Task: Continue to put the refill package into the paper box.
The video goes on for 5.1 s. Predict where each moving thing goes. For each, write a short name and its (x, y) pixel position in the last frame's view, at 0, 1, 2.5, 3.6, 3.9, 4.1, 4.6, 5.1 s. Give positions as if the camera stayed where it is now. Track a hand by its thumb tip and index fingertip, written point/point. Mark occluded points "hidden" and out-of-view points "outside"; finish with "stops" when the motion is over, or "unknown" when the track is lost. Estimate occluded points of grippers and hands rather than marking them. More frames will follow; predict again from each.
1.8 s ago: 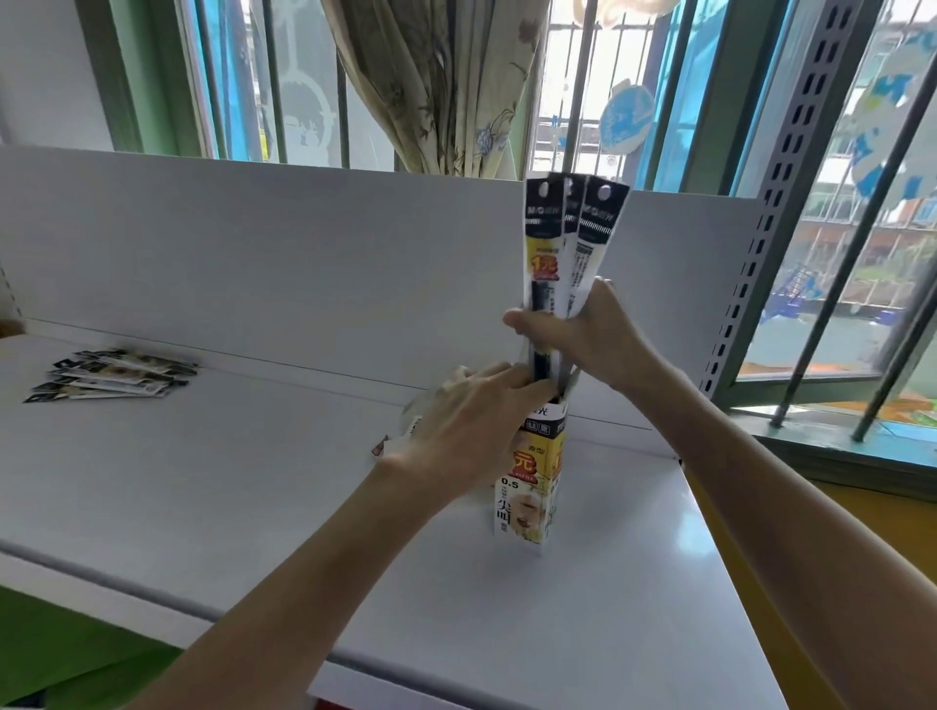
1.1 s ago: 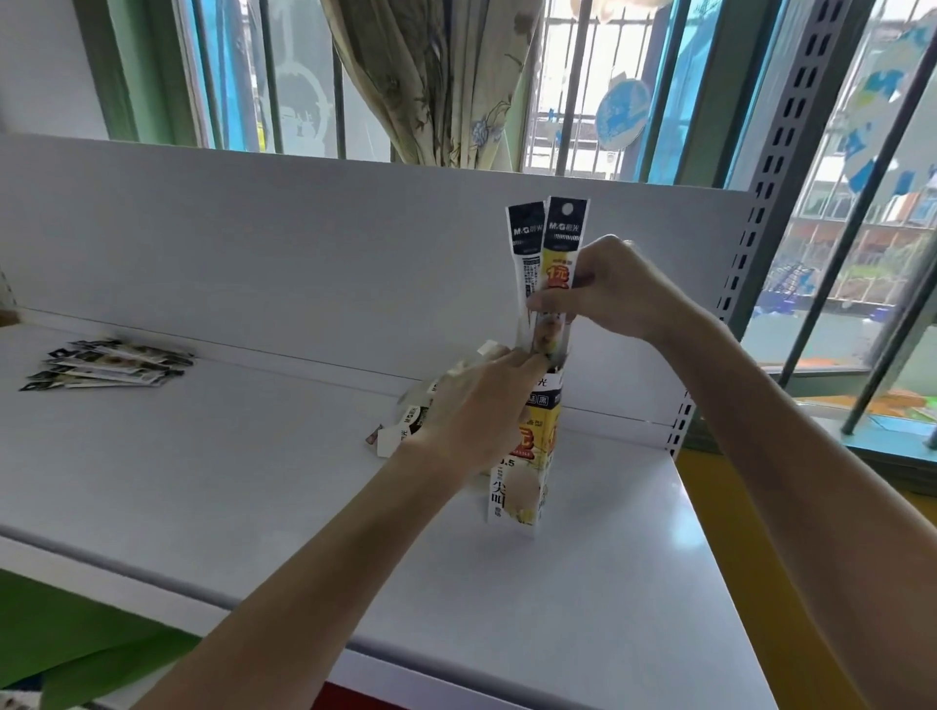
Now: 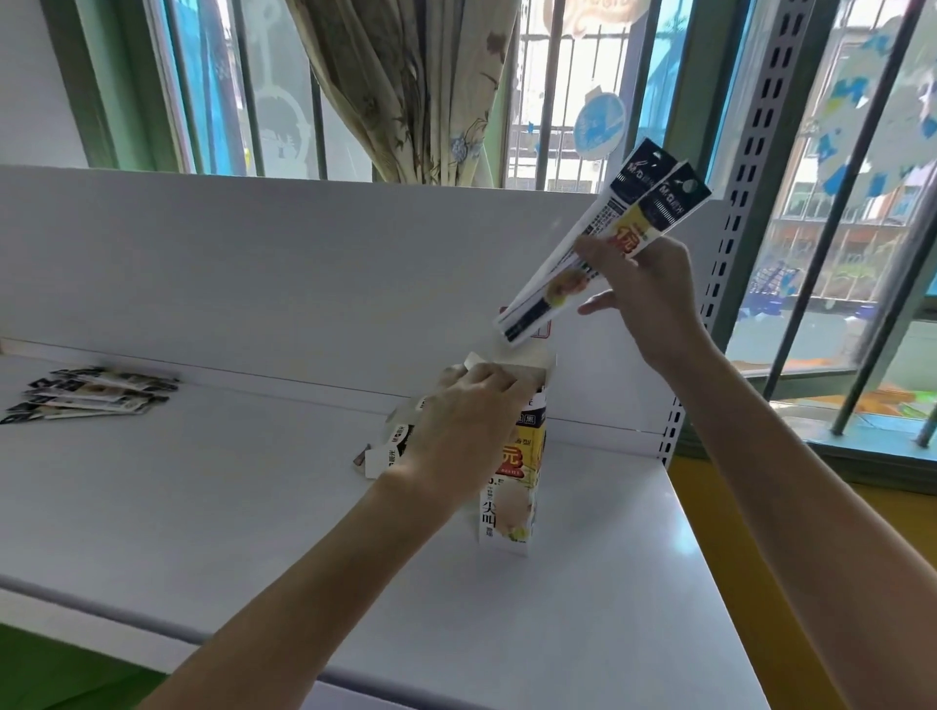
yellow and white paper box: (514, 468) (513, 469) (513, 468) (503, 452) (484, 456) (450, 490) (479, 496) (479, 496)
bunch of pen refill packages: (600, 249) (557, 297) (524, 362) (504, 369) hidden hidden hidden hidden
left hand: (522, 409)/(540, 363) (522, 415)/(535, 372) (519, 409)/(537, 364) (495, 385)/(440, 339) (427, 416)/(368, 373) (383, 465)/(351, 465) (179, 472)/(170, 450) outside
right hand: (580, 241)/(579, 239) (536, 306)/(536, 312) (530, 359)/(501, 366) (480, 461)/(498, 402) (468, 469)/(457, 413) (437, 525)/(434, 451) (253, 428)/(253, 379) outside

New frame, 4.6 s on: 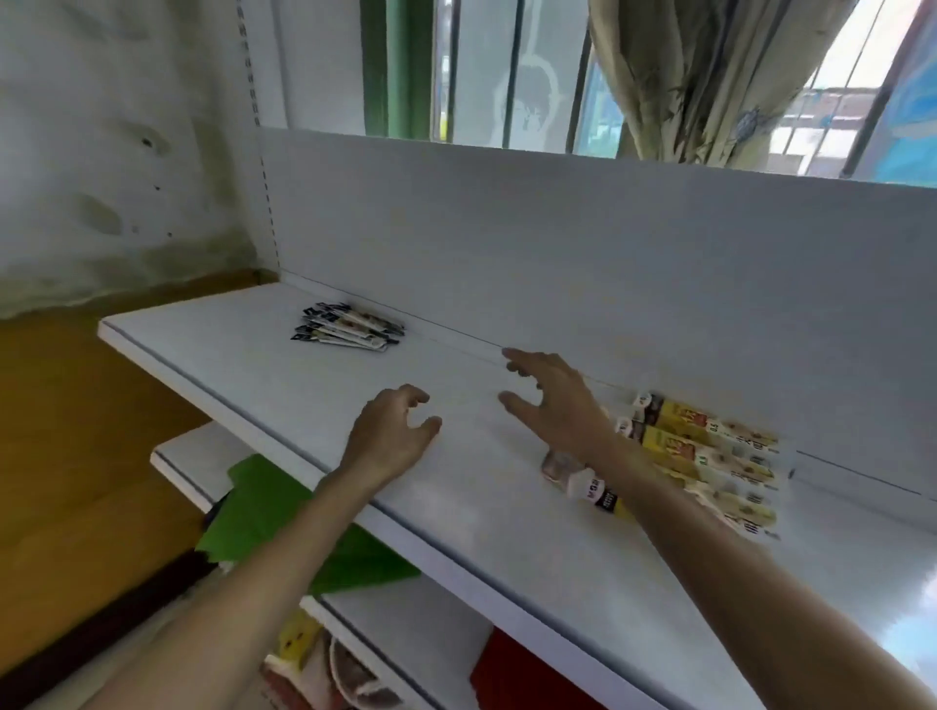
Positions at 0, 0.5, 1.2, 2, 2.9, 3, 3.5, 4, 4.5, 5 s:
bunch of pen refill packages: hidden hidden (310, 320) (254, 289) (231, 299) (227, 298) (266, 293) (382, 398) outside (669, 402)
left hand: (438, 414)/(426, 392) (153, 383)/(158, 365) (239, 326)/(247, 323) (255, 284)/(263, 293) (233, 281)/(245, 284) (234, 283)/(240, 284) (270, 280)/(281, 286) (395, 393)/(389, 404) (646, 707)/outside (690, 381)/(695, 396)
right hand: (500, 390)/(502, 344) (261, 379)/(268, 352) (313, 331)/(317, 327) (257, 297)/(258, 299) (274, 308)/(290, 305) (296, 320)/(304, 324) (250, 297)/(255, 298) (462, 479)/(510, 464) outside (819, 491)/(853, 473)

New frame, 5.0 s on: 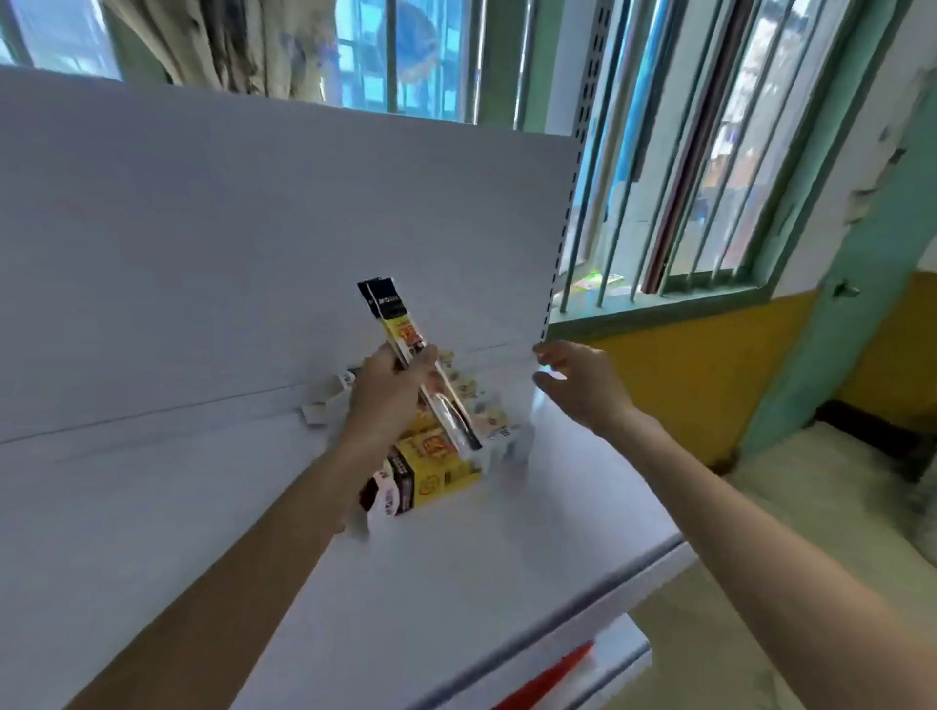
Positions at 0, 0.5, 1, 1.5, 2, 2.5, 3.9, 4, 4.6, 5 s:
yellow and white paper box: (436, 365) (382, 379) (413, 343) (458, 402) (434, 426) (418, 435) (415, 461) (411, 448) (448, 416) (448, 416)
bunch of pen refill packages: (420, 366) (181, 380) (223, 217) (399, 233) (391, 284) hidden hidden hidden hidden hidden
left hand: (429, 337)/(436, 349) (191, 354)/(198, 361) (249, 182)/(252, 177) (425, 194)/(411, 227) (419, 275)/(389, 282) (385, 301)/(381, 293) (401, 523)/(374, 449) (389, 503)/(363, 437) (132, 625)/(87, 581) unknown
right hand: (532, 371)/(534, 347) (381, 386)/(393, 378) (425, 358)/(419, 294) (491, 415)/(484, 372) (480, 434)/(469, 386) (469, 444)/(454, 392) (424, 492)/(391, 445) (419, 474)/(387, 425) (275, 455)/(242, 409) outside

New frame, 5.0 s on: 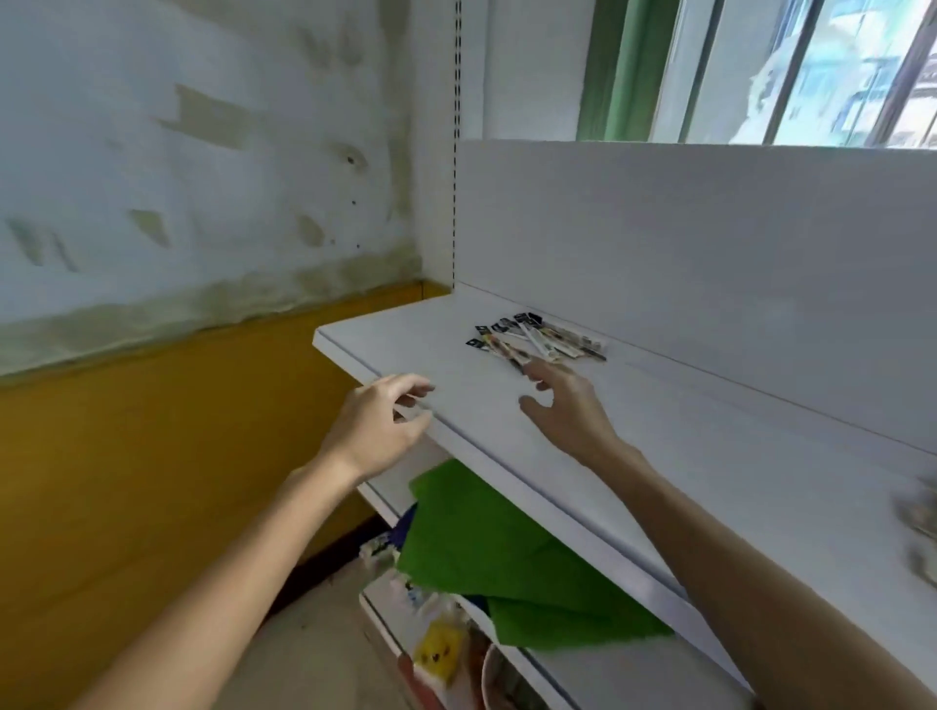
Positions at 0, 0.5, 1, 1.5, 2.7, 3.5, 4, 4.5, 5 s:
bunch of pen refill packages: (507, 351) (500, 353) (442, 333) (453, 333) (456, 320) (661, 413) outside outside (819, 450)
left hand: (429, 407)/(436, 382) (418, 376)/(425, 363) (441, 322)/(441, 329) (446, 325)/(452, 317) (447, 297)/(458, 308) (656, 392)/(674, 417) outside outside (878, 458)/(854, 457)
right hand: (521, 394)/(522, 364) (506, 369)/(518, 367) (441, 347)/(448, 356) (514, 341)/(526, 345) (448, 307)/(442, 309) (792, 588)/(787, 586) outside outside outside

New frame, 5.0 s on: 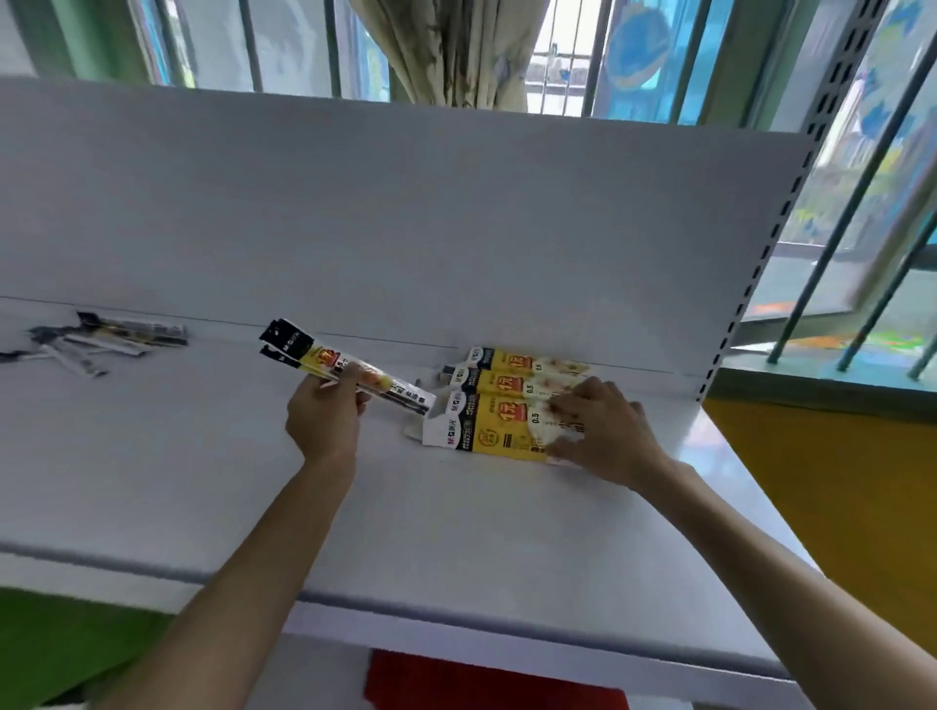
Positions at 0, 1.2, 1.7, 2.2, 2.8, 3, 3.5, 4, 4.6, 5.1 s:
yellow and white paper box: (527, 429) (506, 391) (521, 426) stops
bunch of pen refill packages: (348, 370) (446, 350) hidden hidden hidden hidden hidden hidden hidden hidden
bunch of pen refill packages: hidden hidden (71, 359) (71, 359) (71, 359) (64, 354) (44, 340) outside outside (0, 349)
left hand: (357, 364)/(351, 368) (440, 290)/(436, 292) (396, 419)/(389, 398) (31, 469)/(29, 431) outside outside outside outside outside outside
right hand: (545, 440)/(545, 395) (526, 433)/(545, 385) (554, 437)/(552, 402) (218, 408)/(221, 359) outside (26, 371)/(44, 352) (22, 355)/(23, 368) (43, 355)/(47, 356) outside outside

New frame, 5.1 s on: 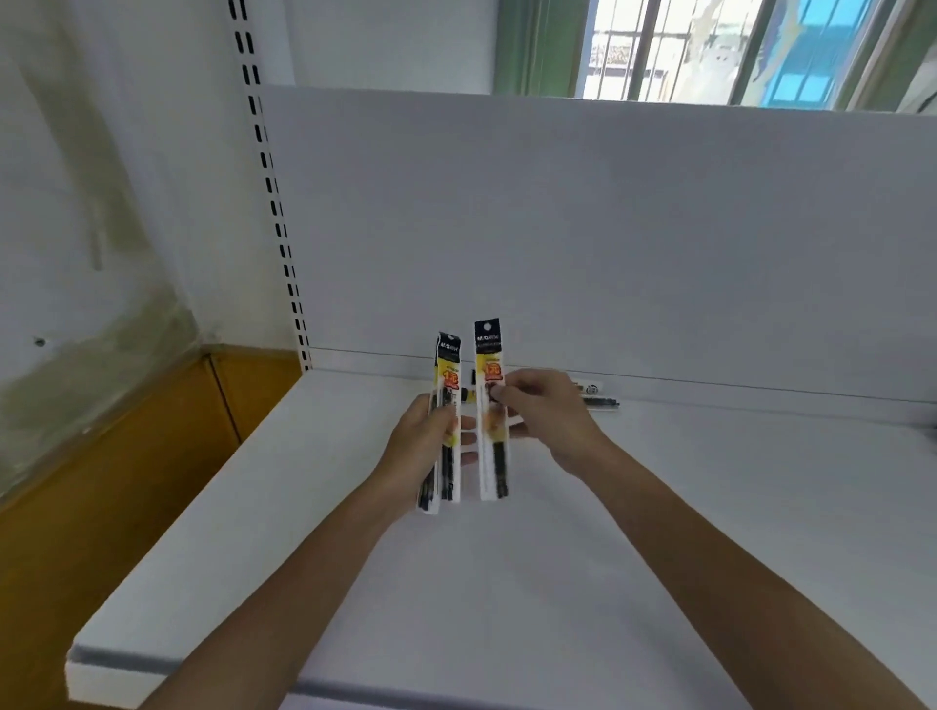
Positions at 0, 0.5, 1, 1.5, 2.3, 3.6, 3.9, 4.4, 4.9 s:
bunch of pen refill packages: (445, 420) (620, 451) outside outside outside outside outside hidden hidden
left hand: (452, 404)/(466, 399) (646, 453)/(669, 451) outside outside outside outside outside outside outside
right hand: (493, 390)/(486, 400) (707, 432)/(697, 449) outside outside outside outside outside outside outside

